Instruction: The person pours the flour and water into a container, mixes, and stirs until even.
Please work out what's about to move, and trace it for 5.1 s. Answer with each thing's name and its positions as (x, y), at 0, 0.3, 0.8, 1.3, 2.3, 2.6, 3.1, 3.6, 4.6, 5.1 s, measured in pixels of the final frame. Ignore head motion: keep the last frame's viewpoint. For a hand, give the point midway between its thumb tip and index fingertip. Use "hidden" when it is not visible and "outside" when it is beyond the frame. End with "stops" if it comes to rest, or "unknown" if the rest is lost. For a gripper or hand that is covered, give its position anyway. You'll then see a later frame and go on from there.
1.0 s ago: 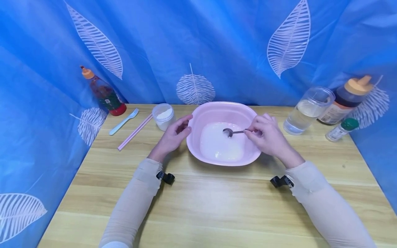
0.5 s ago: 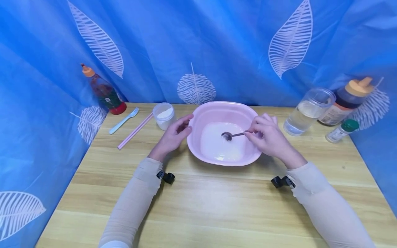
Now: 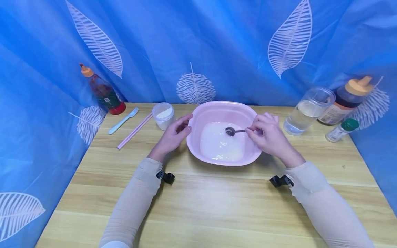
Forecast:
right hand: (249, 134) (248, 134) (251, 134) (251, 134) (250, 133) (251, 133) (249, 133) (248, 133) (253, 123) (253, 122)

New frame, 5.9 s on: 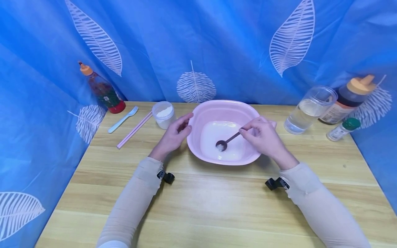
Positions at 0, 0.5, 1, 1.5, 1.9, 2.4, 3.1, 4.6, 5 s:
small metal spoon: (230, 139) (225, 144) (225, 134) (234, 127) (237, 123) (221, 130) (228, 140) (235, 133) (240, 130)
right hand: (242, 132) (238, 139) (238, 133) (246, 126) (247, 124) (232, 134) (240, 139) (247, 133) (253, 128)

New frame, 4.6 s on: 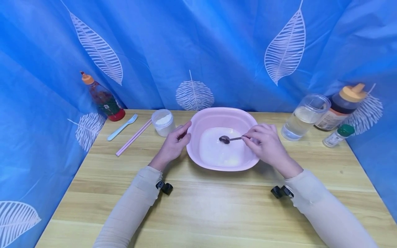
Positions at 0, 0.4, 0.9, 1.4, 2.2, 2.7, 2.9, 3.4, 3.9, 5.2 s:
small metal spoon: (233, 139) (237, 136) (247, 143) (239, 154) (241, 138) (242, 152) (238, 152) (239, 137) (234, 141) (241, 136)
right hand: (245, 139) (250, 134) (258, 136) (251, 145) (254, 134) (255, 144) (250, 145) (251, 133) (247, 137) (253, 133)

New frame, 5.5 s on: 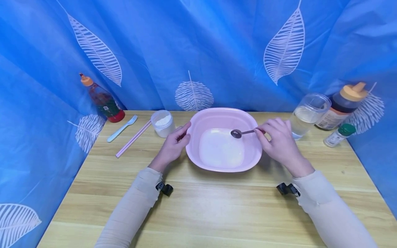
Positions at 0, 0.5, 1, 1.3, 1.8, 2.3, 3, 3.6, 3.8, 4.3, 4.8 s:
small metal spoon: (244, 133) (246, 136) (240, 146) (229, 149) (237, 136) (245, 144) (237, 149) (243, 134) (236, 137) (232, 152) (218, 146)
right hand: (257, 132) (255, 135) (253, 142) (243, 145) (250, 135) (260, 137) (251, 141) (255, 130) (250, 134) (245, 147) (231, 145)

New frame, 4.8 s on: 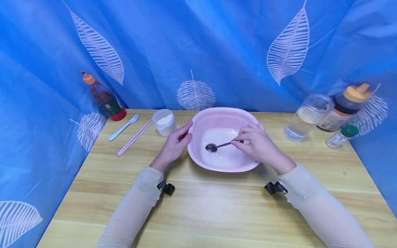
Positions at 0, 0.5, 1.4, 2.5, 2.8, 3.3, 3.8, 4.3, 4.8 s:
small metal spoon: (220, 145) (225, 133) (228, 147) (227, 152) (236, 143) (242, 140) (228, 153) (233, 138) (239, 136)
right hand: (233, 145) (235, 135) (242, 146) (242, 150) (251, 142) (257, 140) (243, 151) (246, 137) (252, 135)

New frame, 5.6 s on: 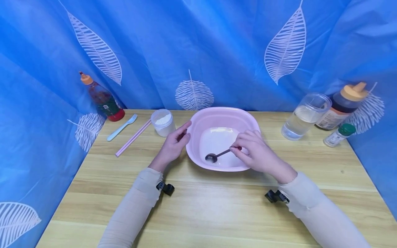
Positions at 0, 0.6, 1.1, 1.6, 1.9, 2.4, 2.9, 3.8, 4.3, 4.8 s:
small metal spoon: (220, 154) (227, 135) (244, 138) (232, 152) (225, 144) (239, 132) (241, 147) (231, 133) (245, 136) (229, 153)
right hand: (232, 151) (237, 137) (255, 137) (244, 149) (237, 143) (252, 133) (255, 145) (244, 132) (258, 136) (244, 151)

